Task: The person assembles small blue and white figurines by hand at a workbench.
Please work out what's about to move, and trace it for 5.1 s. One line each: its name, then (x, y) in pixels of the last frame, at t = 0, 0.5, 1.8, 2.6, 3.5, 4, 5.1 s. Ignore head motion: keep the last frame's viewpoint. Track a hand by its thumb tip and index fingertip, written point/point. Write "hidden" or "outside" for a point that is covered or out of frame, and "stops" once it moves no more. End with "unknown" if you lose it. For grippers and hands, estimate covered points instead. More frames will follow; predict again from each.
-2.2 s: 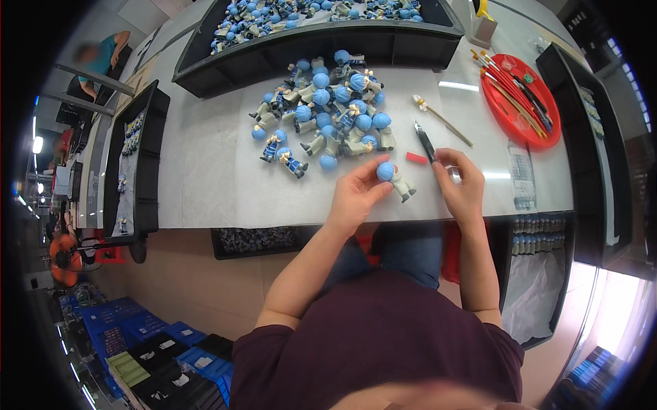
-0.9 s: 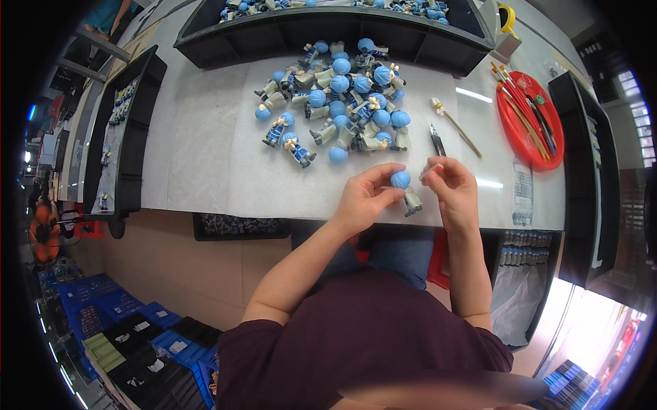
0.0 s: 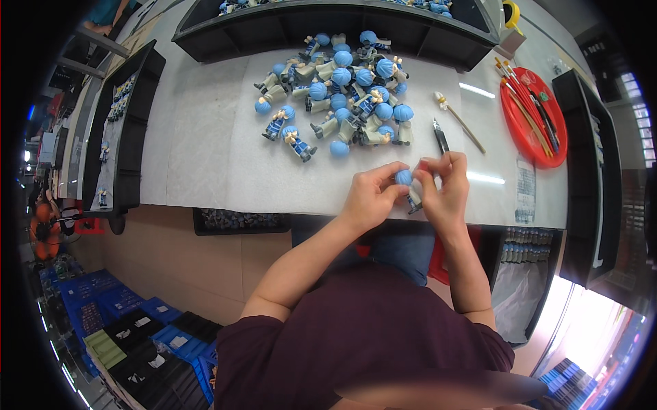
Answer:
small red sandpaper piece: (423, 166) (424, 162) (419, 171) (447, 172) (420, 178) (421, 180) (412, 179)
right hand: (418, 173)/(438, 165) (416, 173)/(436, 168) (415, 172)/(435, 168) (448, 173)/(461, 163) (419, 184)/(419, 169) (422, 180)/(434, 172) (415, 177)/(430, 178)

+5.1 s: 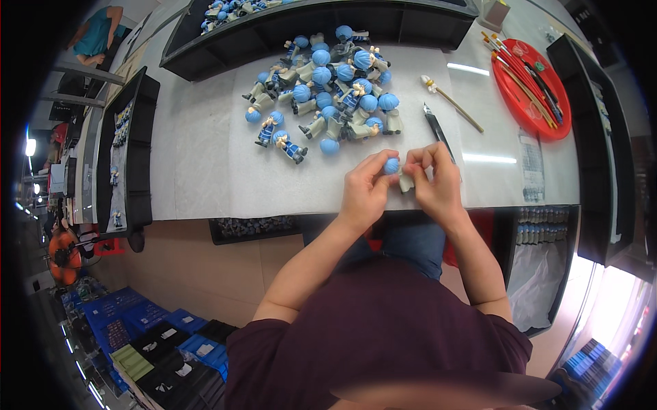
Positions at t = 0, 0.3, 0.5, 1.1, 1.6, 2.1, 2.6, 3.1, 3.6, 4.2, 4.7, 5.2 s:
blue-haired figurine in grey coat: (399, 173) (400, 172) (400, 173) (397, 173) (395, 174) (392, 173) (391, 173) (386, 171) (390, 169) (393, 165) (391, 164) (408, 170)
small red sandpaper piece: (408, 167) (413, 161) (411, 166) (420, 161) (427, 157) (428, 166) (423, 168) hidden hidden (428, 158) (412, 157) (416, 155)
left hand: (392, 175)/(397, 155) (390, 175)/(396, 154) (393, 176)/(397, 153) (390, 176)/(395, 154) (388, 179)/(392, 155) (387, 182)/(386, 160) (388, 181)/(384, 164) (386, 178)/(384, 164) (388, 176)/(385, 161) (392, 172)/(381, 152) (387, 168)/(380, 148) (389, 177)/(391, 151)
right hand: (412, 165)/(425, 165) (415, 163)/(429, 164) (415, 163)/(429, 166) (410, 168)/(428, 172) (432, 155)/(453, 164) (431, 168)/(453, 173) (426, 169)/(449, 174) (402, 163)/(417, 165) (405, 161)/(421, 163) (430, 158)/(448, 166) (425, 156)/(435, 156) (413, 181)/(417, 162)

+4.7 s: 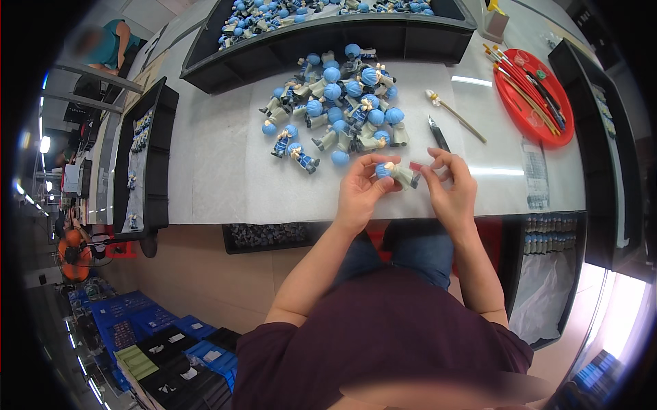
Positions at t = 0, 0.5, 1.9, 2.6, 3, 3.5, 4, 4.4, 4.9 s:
blue-haired figurine in grey coat: (396, 174) (412, 179) (509, 257) hidden hidden hidden hidden hidden hidden
blue-haired figurine in grey coat: (397, 126) (397, 126) (397, 126) (397, 126) (398, 127) (398, 172) (390, 173) (394, 171) (399, 174)
left hand: (392, 178)/(386, 160) (394, 187)/(396, 162) (371, 182)/(375, 167) (370, 160)/(374, 149) (385, 173)/(387, 163) (381, 157)/(393, 140) (373, 157)/(384, 145) (376, 156)/(387, 144) (386, 165)/(392, 153)
right hand: (427, 166)/(437, 166) (416, 189)/(420, 172) (509, 263)/(510, 264) (530, 226)/(536, 221) (403, 141)/(411, 115) (416, 169)/(399, 157) (413, 182)/(400, 175) (405, 191)/(404, 172) (404, 188)/(404, 173)

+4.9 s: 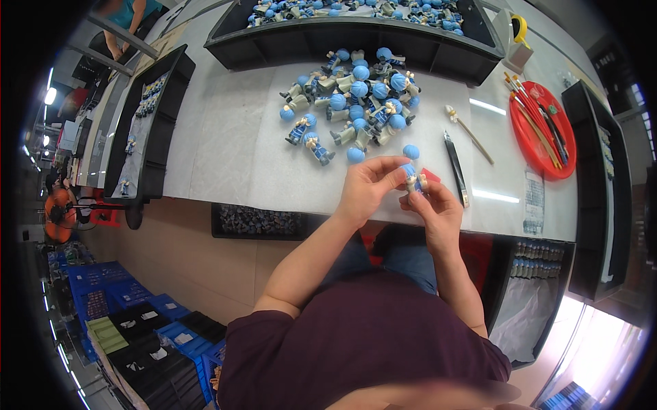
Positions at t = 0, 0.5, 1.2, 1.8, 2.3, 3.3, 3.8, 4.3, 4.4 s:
small red sandpaper piece: (431, 176) (431, 176) (431, 176) (431, 176) (431, 176) (442, 184) (455, 180) (440, 188) (441, 188)
blue-haired figurine in grey coat: (413, 180) (412, 181) (416, 183) (417, 186) (411, 188) (422, 208) stops
left hand: (402, 170)/(409, 160) (398, 170)/(406, 161) (410, 193)/(412, 154) (405, 194)/(409, 157) (402, 189)/(406, 166) (417, 198)/(426, 186) (415, 199)/(423, 184) stops
right hand: (414, 195)/(415, 181) (413, 197)/(414, 182) (417, 198)/(427, 173) (418, 199)/(434, 176) (413, 206)/(429, 183) (452, 177)/(449, 166) (448, 186)/(446, 169) (438, 195)/(445, 183) (438, 196)/(445, 185)

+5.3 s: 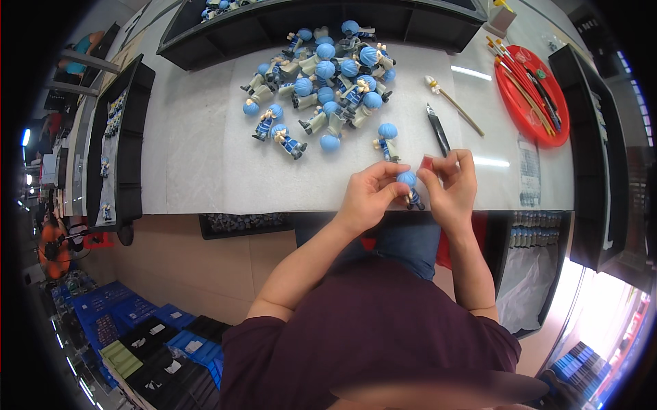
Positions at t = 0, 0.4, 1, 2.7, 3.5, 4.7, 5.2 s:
small red sandpaper piece: (426, 164) (450, 158) (439, 180) (441, 176) (427, 170) (422, 176) (432, 152)
left hand: (405, 185)/(408, 169) (394, 177)/(404, 161) (400, 206)/(403, 184) (411, 198)/(415, 172) (406, 194)/(409, 172) unknown
right hand: (421, 172)/(443, 165) (444, 166)/(450, 147) (441, 186)/(439, 168) (433, 182)/(448, 169) (421, 177)/(443, 173) (420, 175)/(439, 175) (427, 156)/(448, 154)

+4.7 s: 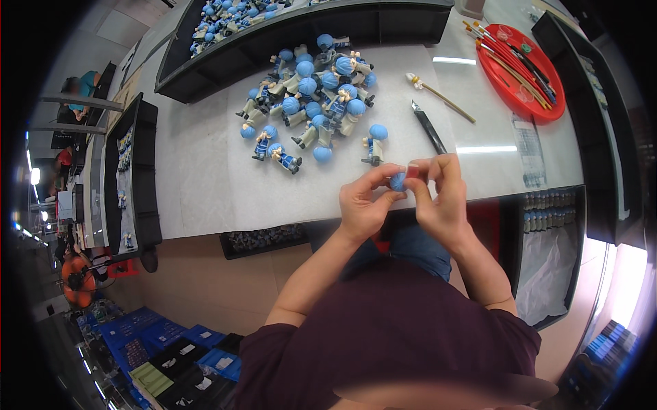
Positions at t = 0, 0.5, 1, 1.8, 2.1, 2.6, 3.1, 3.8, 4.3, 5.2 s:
small red sandpaper piece: (413, 172) (421, 147) (421, 153) (412, 156) (413, 149) (400, 147) stops
blue-haired figurine in grey coat: hidden (398, 180) (396, 179) (396, 178) (397, 178) (404, 191) (550, 232) (513, 237) hidden hidden
blue-haired figurine in grey coat: (375, 145) (375, 145) (375, 145) (375, 145) (375, 145) (375, 145) (375, 145) (375, 145) (375, 145) (362, 137)
right hand: (411, 172)/(429, 168) (417, 152)/(436, 146) (416, 158)/(437, 147) (411, 164)/(427, 159) (411, 153)/(426, 145) (421, 199)/(425, 170) (549, 238)/(554, 237) (517, 237)/(518, 240) (507, 192)/(515, 180) (381, 144)/(385, 124)

